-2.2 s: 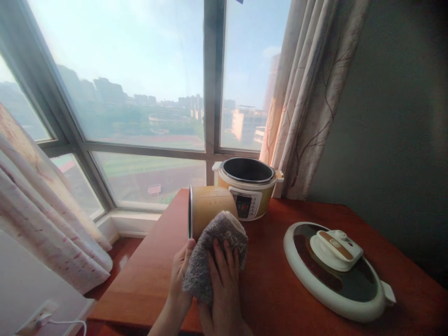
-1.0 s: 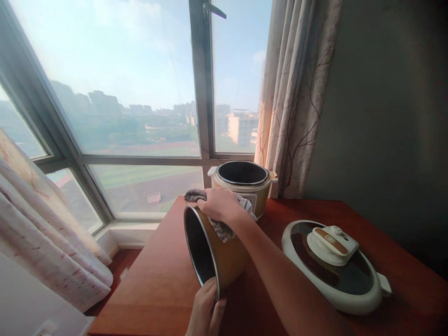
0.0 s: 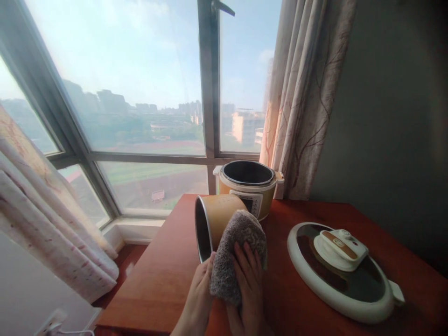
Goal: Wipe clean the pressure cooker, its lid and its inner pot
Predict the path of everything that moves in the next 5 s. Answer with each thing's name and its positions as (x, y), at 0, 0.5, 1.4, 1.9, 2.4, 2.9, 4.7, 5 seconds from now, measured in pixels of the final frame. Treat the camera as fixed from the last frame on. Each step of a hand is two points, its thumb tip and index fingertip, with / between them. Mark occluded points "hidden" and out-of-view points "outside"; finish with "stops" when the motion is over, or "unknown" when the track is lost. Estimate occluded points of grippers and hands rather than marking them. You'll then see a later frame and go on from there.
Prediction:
gold inner pot with black interior: (217, 224) (217, 248) (223, 248) (219, 242) (215, 222) (218, 259) (198, 246) (199, 252)
gray patterned cloth: (238, 252) (230, 230) (227, 214) (225, 228) (229, 251) (223, 228) hidden hidden
left hand: (213, 257)/(221, 259) (209, 252)/(219, 252) (206, 286)/(213, 278) (205, 280)/(211, 279) (211, 278)/(214, 276) (209, 271)/(211, 262) (166, 260)/(168, 242) (172, 261)/(172, 245)
right hand: (232, 290)/(229, 257) (214, 239)/(211, 212) (202, 198)/(207, 198) (204, 244)/(209, 210) (214, 282)/(216, 246) (193, 208)/(198, 202) unknown

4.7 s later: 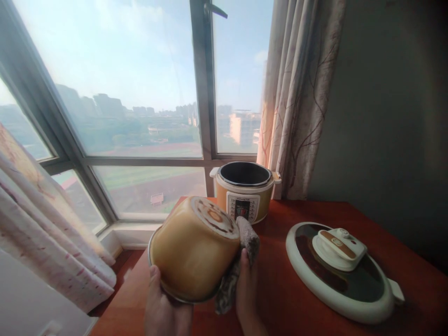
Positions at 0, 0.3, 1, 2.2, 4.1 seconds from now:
gold inner pot with black interior: (195, 250) (196, 256) (195, 247) (207, 256) (213, 246)
gray patterned cloth: hidden hidden (209, 243) (253, 267) hidden
left hand: (162, 265)/(164, 247) (167, 267)/(168, 250) (187, 258)/(184, 243) (182, 268)/(191, 261) (201, 271)/(203, 290)

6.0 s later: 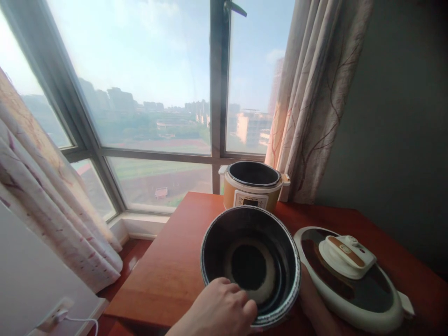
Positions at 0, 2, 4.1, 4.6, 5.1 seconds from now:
gold inner pot with black interior: (250, 266) (271, 267) (255, 159) (253, 171) (253, 180)
gold and white pressure cooker body: (253, 189) (253, 189) (253, 189) (253, 189) (256, 204)
left hand: (261, 332)/(243, 318) (237, 293)/(240, 308) unknown
right hand: (283, 256)/(279, 255) (306, 246)/(304, 228) (283, 158)/(282, 149) (280, 169)/(280, 166) (280, 183)/(279, 182)

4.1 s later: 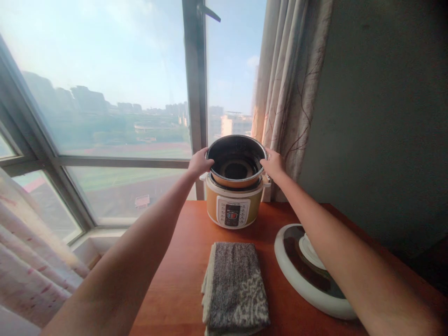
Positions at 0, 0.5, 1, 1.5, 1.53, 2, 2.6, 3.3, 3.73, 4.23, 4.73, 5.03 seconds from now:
gold inner pot with black interior: (237, 163) (235, 175) (236, 185) (237, 186) stops
white and brown cooker lid: (318, 268) (318, 268) (318, 268) (318, 268) (318, 268) (318, 268) (318, 268) (318, 268) (318, 268) (318, 268) (335, 262) (343, 229)
gold and white pressure cooker body: (234, 202) (234, 202) (236, 212) (237, 216) (237, 216) (236, 217) (231, 219) stops
right hand: (262, 161)/(262, 153) (261, 173)/(260, 169) (261, 186)/(260, 184) (263, 189)/(261, 187) (263, 189)/(262, 187) (265, 185)/(262, 187) (295, 221)/(291, 218) (307, 238)/(313, 232) (305, 239)/(313, 236) (306, 240)/(312, 235) (326, 229)/(333, 227) (331, 195)/(337, 192)

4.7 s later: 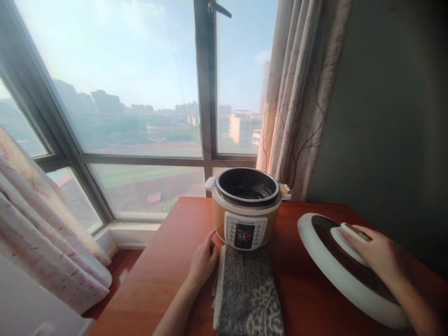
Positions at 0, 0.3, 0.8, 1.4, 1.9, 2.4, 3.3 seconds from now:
white and brown cooker lid: (354, 264) (365, 229) (280, 181) (246, 182) (244, 185) stops
right hand: (342, 230)/(350, 229) (350, 195)/(356, 191) (270, 160)/(277, 152) (240, 163)/(248, 157) (235, 165)/(243, 160) (235, 166)/(244, 163) (273, 183)/(268, 178)

